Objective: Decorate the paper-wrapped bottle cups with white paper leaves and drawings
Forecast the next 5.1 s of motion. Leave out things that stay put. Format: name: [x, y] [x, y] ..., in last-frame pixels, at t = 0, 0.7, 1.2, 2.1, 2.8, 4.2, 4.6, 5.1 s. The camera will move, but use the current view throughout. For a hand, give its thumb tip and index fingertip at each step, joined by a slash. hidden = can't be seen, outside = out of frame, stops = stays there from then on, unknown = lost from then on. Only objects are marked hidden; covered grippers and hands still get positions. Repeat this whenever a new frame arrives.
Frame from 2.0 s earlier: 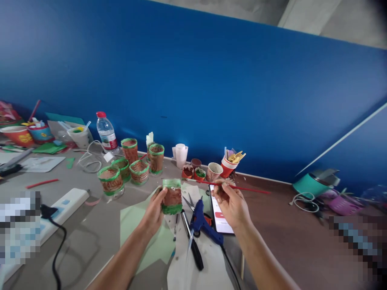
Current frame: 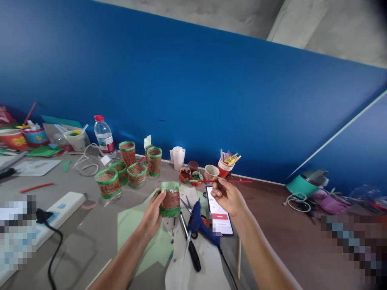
thin red paintbrush: [225, 182] [224, 193] [222, 196] [219, 193] [219, 193] [227, 200] stops
right hand: [218, 178]/[215, 181] [212, 191]/[208, 191] [206, 195]/[203, 195] [209, 191]/[205, 191] [209, 190]/[206, 191] [208, 196]/[204, 195] stops

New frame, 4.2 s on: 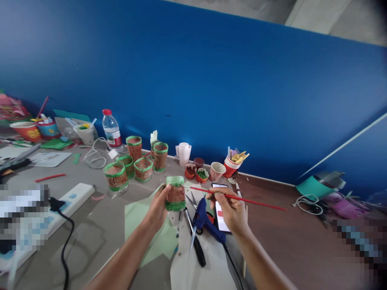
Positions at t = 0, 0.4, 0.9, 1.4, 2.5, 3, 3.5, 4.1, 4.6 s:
thin red paintbrush: [236, 198] [235, 198] [236, 199] [234, 198] [237, 197] [236, 197] [235, 196] [235, 196] [255, 192]
right hand: [216, 193]/[211, 192] [215, 194]/[210, 192] [216, 194]/[211, 192] [215, 193]/[210, 192] [216, 193]/[211, 192] [217, 193]/[212, 193] [216, 193]/[211, 193] [216, 192]/[211, 193] [230, 182]/[226, 180]

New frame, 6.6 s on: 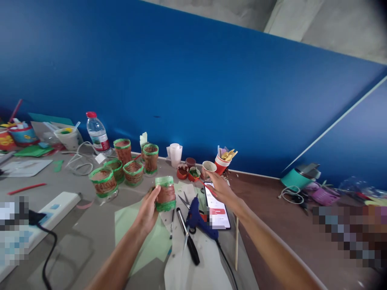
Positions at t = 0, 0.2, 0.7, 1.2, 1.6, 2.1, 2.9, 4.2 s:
clear ballpoint pen: [172, 223] [172, 223] [172, 223] [172, 230] [185, 225] [212, 214] [205, 193] [200, 204]
right hand: [206, 184]/[203, 172] [219, 192]/[215, 187] [191, 233]/[186, 235] [174, 229]/[174, 230] [171, 236]/[173, 236] [206, 218]/[202, 213] [202, 194]/[203, 193] [192, 202]/[188, 199]

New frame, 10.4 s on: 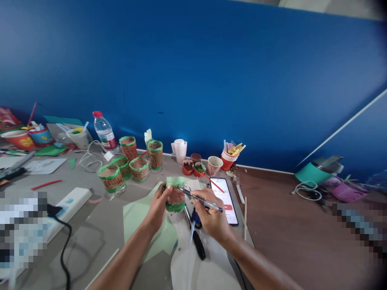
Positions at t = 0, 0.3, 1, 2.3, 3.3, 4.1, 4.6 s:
brown and green paper-wrapped cup: [176, 194] [176, 194] [175, 194] [174, 192] [168, 187] [165, 187] [165, 185]
clear ballpoint pen: [203, 200] [203, 200] [208, 199] [207, 197] [216, 205] [180, 218] [180, 222]
left hand: [172, 187]/[174, 186] [172, 187]/[174, 186] [171, 186]/[175, 184] [170, 187]/[177, 184] [163, 180]/[171, 180] [159, 179]/[164, 179] [163, 185]/[159, 180]
right hand: [196, 198]/[190, 196] [196, 198]/[190, 195] [200, 198]/[195, 193] [198, 194]/[191, 184] [209, 202]/[202, 196] [183, 226]/[179, 222] [198, 228]/[192, 224]

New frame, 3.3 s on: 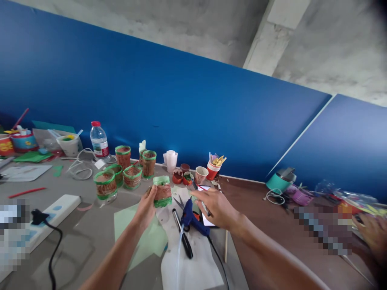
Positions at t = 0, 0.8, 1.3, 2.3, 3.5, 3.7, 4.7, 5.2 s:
clear ballpoint pen: [204, 205] [171, 222] [171, 227] stops
blue hot glue gun: [190, 218] [190, 218] [190, 218] [192, 201] [235, 227] [230, 222] stops
black-handled scissors: [181, 205] [181, 205] [181, 205] [181, 205] [181, 205] [181, 205] [186, 208] [192, 204]
left hand: [159, 184]/[165, 186] [155, 184]/[158, 185] [157, 190]/[153, 186] [157, 185]/[157, 185] [156, 183]/[161, 186] stops
right hand: [198, 202]/[192, 198] [174, 228]/[170, 225] [188, 228]/[182, 226] [202, 224]/[192, 212] [249, 238]/[243, 231] [232, 220]/[227, 215] [192, 216]/[188, 209] [195, 207]/[197, 204]

